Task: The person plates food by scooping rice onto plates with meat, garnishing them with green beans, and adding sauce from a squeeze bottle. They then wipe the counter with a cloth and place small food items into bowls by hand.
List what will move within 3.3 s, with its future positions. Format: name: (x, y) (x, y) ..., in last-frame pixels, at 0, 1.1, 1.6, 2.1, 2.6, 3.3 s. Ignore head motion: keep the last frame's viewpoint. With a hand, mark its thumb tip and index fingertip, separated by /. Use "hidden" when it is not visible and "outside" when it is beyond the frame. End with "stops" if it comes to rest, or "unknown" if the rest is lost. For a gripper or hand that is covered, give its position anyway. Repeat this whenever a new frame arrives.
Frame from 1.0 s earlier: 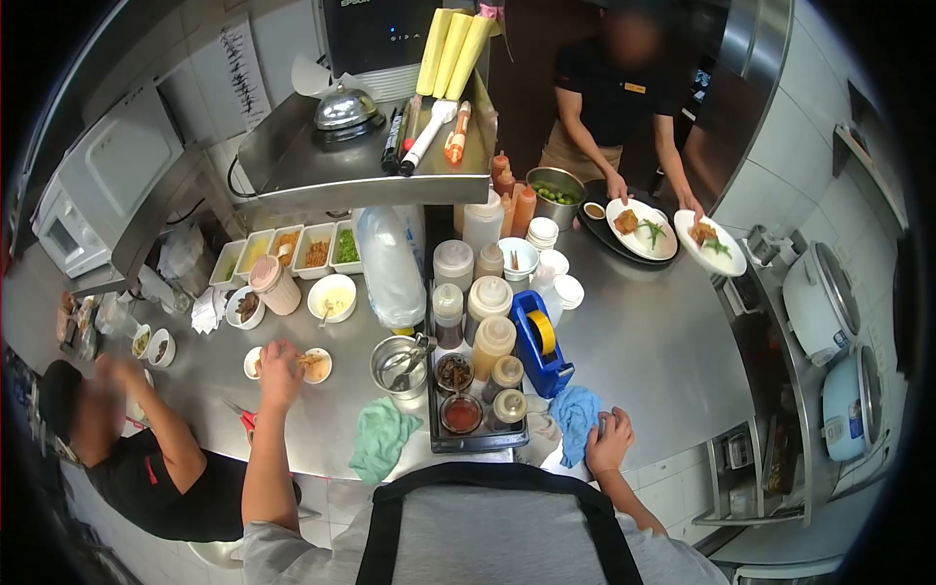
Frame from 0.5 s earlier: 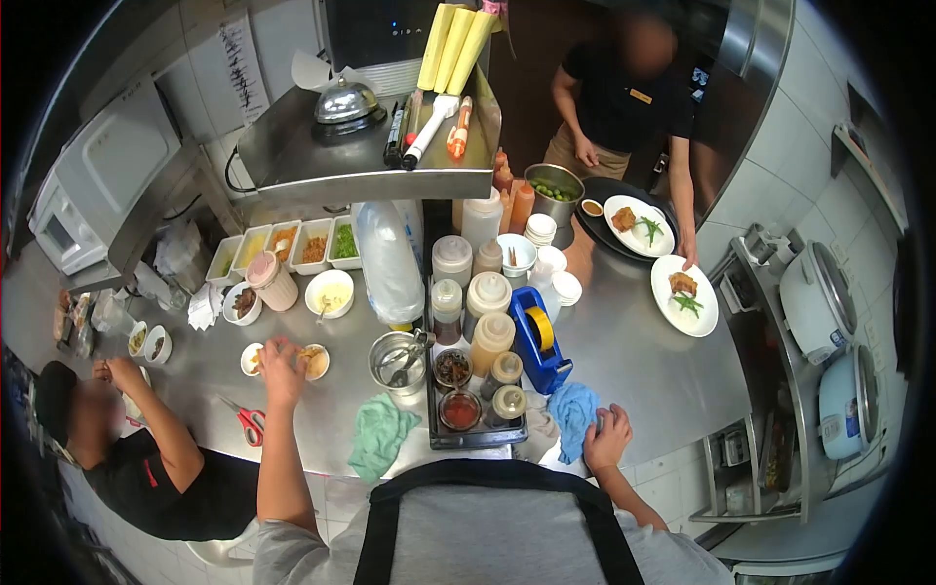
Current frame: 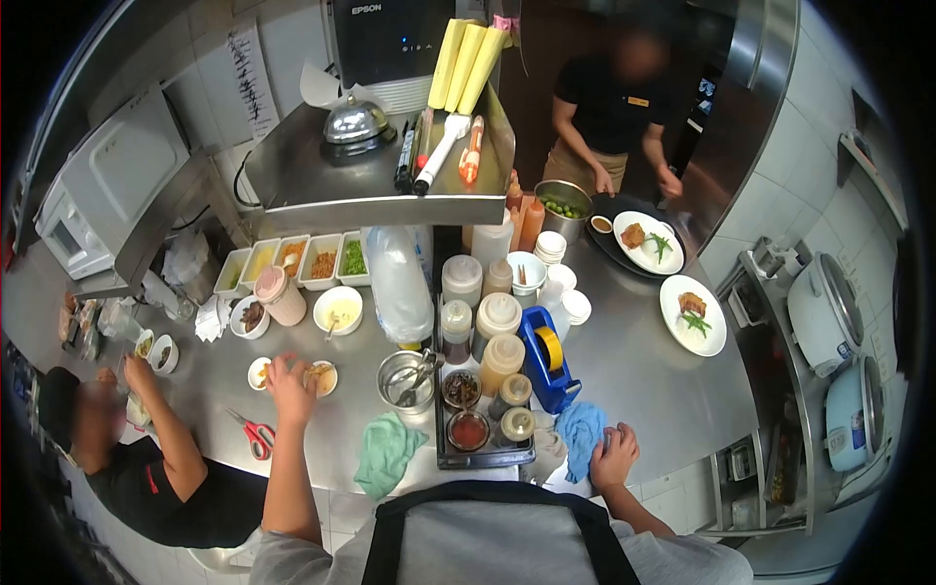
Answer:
piece of golden fried food: (317, 371) (310, 371) (288, 402) hidden hidden hidden
left hand: (313, 382)/(307, 369) (307, 381)/(300, 369) (287, 419)/(285, 408) unknown

